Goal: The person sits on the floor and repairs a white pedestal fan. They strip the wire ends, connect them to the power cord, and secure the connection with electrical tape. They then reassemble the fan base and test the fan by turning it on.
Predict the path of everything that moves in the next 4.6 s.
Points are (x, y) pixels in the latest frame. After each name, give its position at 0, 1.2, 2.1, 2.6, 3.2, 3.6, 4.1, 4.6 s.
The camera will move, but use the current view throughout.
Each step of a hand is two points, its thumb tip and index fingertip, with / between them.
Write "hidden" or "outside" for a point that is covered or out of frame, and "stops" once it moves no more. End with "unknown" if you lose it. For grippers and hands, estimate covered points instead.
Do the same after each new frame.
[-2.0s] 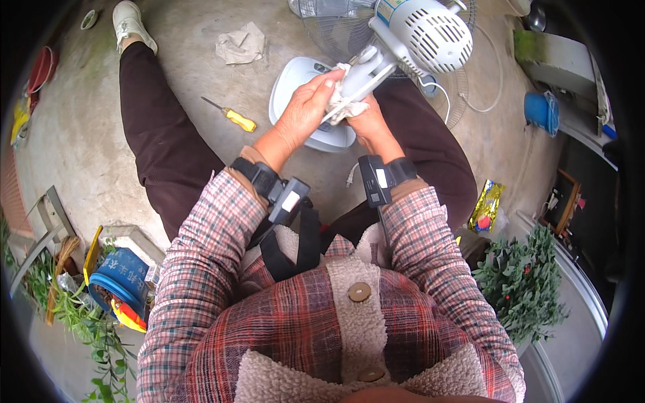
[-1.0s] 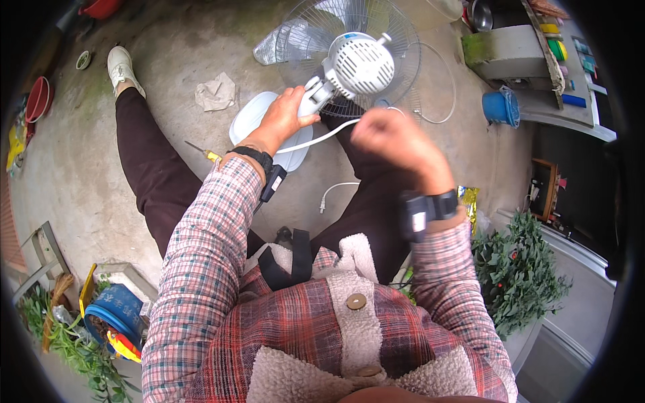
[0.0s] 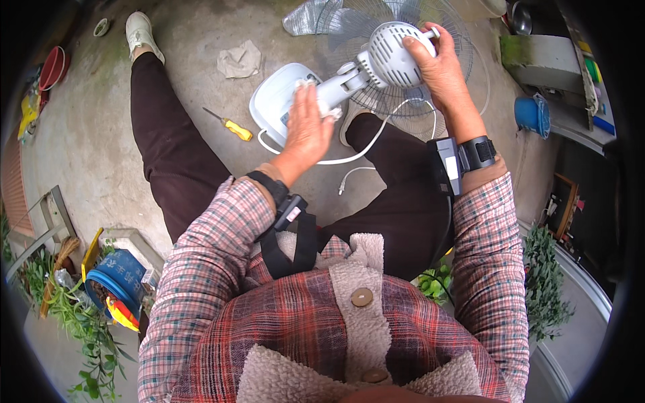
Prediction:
white electric fan: (345, 83) (354, 71) (359, 64) (355, 66) (356, 66) (354, 71) (352, 75) (359, 74)
small white wiping cloth: (314, 101) (301, 121) (309, 120) (312, 120) (306, 118) (300, 128) (309, 139) (265, 85)
left hand: (328, 120)/(310, 87) (299, 123)/(300, 114) (328, 91)/(319, 62) (316, 114)/(309, 82) (299, 111)/(303, 103) (294, 123)/(297, 119) (302, 131)/(304, 127) (260, 74)/(260, 78)
right hand: (402, 38)/(424, 25) (422, 39)/(444, 38) (419, 69)/(433, 78) (342, 58)/(353, 58) (336, 65)/(351, 61) (336, 69)/(348, 62) (333, 74)/(345, 68) (343, 71)/(354, 64)

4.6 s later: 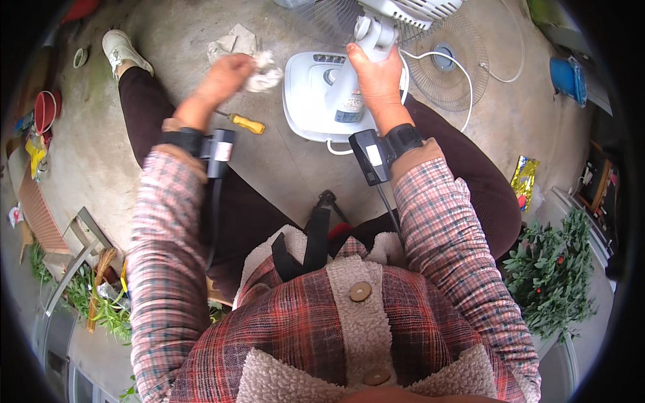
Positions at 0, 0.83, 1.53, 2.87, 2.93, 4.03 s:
white electric fan: (371, 46) (369, 34) (362, 17) (378, 24) (378, 27) (363, 39)
small white wiping cloth: (263, 74) (297, 75) (288, 107) (264, 83) (265, 79) (284, 57)
left hand: (253, 63)/(256, 66) (292, 80)/(294, 77) (296, 118)/(287, 115) (270, 89)/(266, 91) (269, 85)/(267, 88) (286, 68)/(286, 68)
right hand: (348, 46)/(362, 34) (345, 32)/(361, 27) (336, 14)/(358, 15) (355, 16)/(372, 14) (355, 20)/(372, 17) (340, 44)/(357, 32)

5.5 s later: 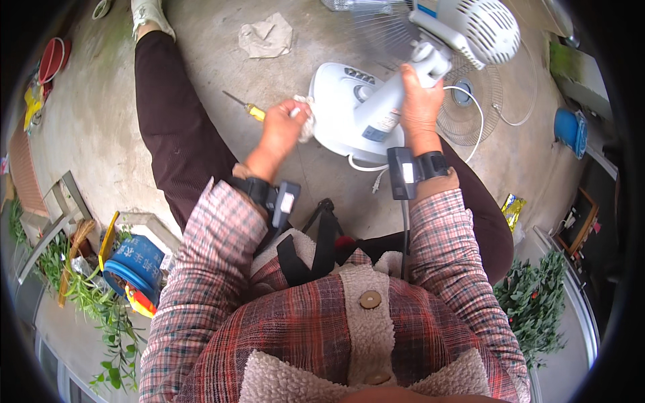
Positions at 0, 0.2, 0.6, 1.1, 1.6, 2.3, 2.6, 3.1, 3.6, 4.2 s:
white electric fan: (423, 66) (423, 69) (413, 69) (407, 76) (399, 76) (402, 71) (398, 71) (402, 69) (402, 75) (398, 78)
small white wiping cloth: (304, 118) (306, 112) (322, 103) (327, 90) (332, 78) (328, 69) (326, 107) (334, 88) (334, 84) (329, 89)
left hand: (309, 107)/(308, 107) (310, 106)/(309, 106) (320, 100)/(319, 99) (336, 74)/(336, 71) (336, 99)/(338, 85) (337, 87)/(327, 72) (334, 131)/(328, 109) (348, 112)/(345, 94) (338, 109)/(342, 93) (327, 113)/(334, 97)
right hand: (400, 65)/(414, 59) (402, 68)/(416, 61) (389, 71)/(406, 60) (381, 79)/(397, 64) (375, 80)/(392, 71) (378, 76)/(394, 68) (374, 77)/(391, 69) (377, 76)/(393, 67) (377, 79)/(393, 71) (374, 82)/(391, 73)

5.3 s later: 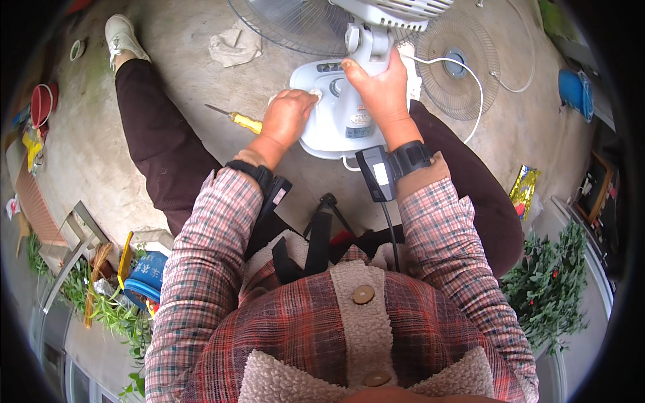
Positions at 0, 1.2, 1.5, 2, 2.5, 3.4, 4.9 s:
white electric fan: (369, 50) (367, 58) (364, 64) (370, 58) (400, 41) (474, 25) (368, 29)
small white wiping cloth: (312, 96) (297, 98) (288, 83) (306, 68) (253, 83) (214, 72) (255, 92)
left hand: (309, 104)/(314, 99) (324, 110)/(324, 111) (316, 92)/(317, 90) (299, 80)/(307, 70) (258, 88)/(256, 78) (239, 73)/(213, 50) (276, 95)/(251, 80)
right hand: (342, 61)/(362, 51) (340, 69)/(360, 54) (341, 75)/(360, 58) (344, 68)/(362, 52) (382, 45)/(380, 38) (469, 60)/(458, 23) (440, 8)/outside

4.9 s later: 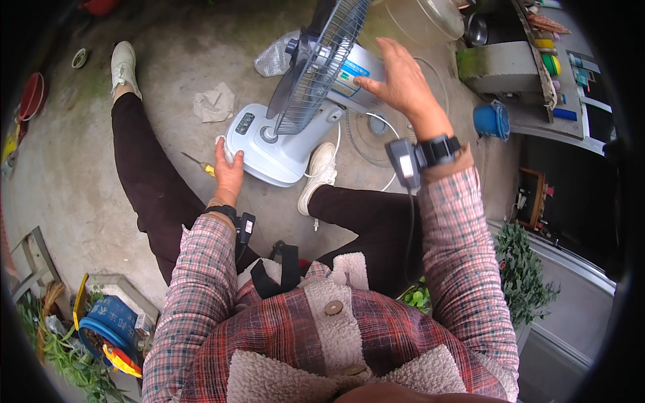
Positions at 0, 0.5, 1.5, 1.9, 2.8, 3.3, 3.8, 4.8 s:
white electric fan: (317, 101) (327, 134) (344, 149) (346, 153) (334, 149) (321, 141) (324, 145) (328, 163)
small white wiping cloth: (225, 148) (227, 148) (247, 108) (234, 146) hidden hidden hidden hidden
left hand: (241, 152)/(222, 138) (250, 164)/(230, 146) (248, 120)/(250, 108) (245, 162)/(235, 141) (246, 165)/(227, 148) (234, 163)/(220, 153) (225, 162)/(221, 150) (225, 175)/(221, 170)
right hand: (365, 82)/(386, 43) (381, 132)/(401, 86) (389, 174)/(400, 124) (390, 176)/(404, 122) (375, 158)/(387, 109) (366, 153)/(384, 100) (366, 153)/(380, 99) (361, 162)/(370, 105)

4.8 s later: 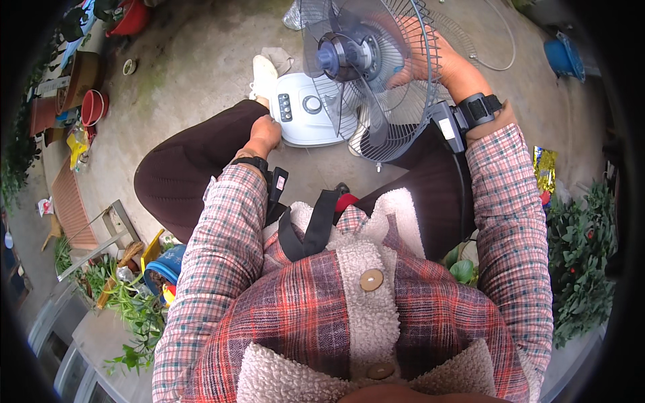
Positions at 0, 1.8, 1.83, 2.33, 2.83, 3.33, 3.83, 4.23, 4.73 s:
white electric fan: (351, 86) (332, 87) (331, 87) (337, 82) (370, 83) (388, 93) (393, 97) (383, 101) (379, 104)
small white wiping cloth: hidden (273, 110) (273, 110) (277, 100) (281, 94) (283, 98) (288, 91) (282, 92) (290, 94)
left hand: (275, 123)/(273, 121) (277, 120)/(280, 111) (277, 120)/(279, 111) (280, 106)/(279, 97) (290, 103)/(275, 89) (292, 105)/(278, 91) (297, 100)/(282, 84) (291, 104)/(279, 90) (289, 96)/(287, 93)
right hand: (391, 81)/(374, 18) (395, 108)/(366, 40) (396, 111)/(367, 42) (406, 104)/(387, 36) (434, 113)/(432, 67) (348, 197)/(342, 173) (307, 150)/(321, 110) (289, 144)/(304, 102) (290, 145)/(301, 107)

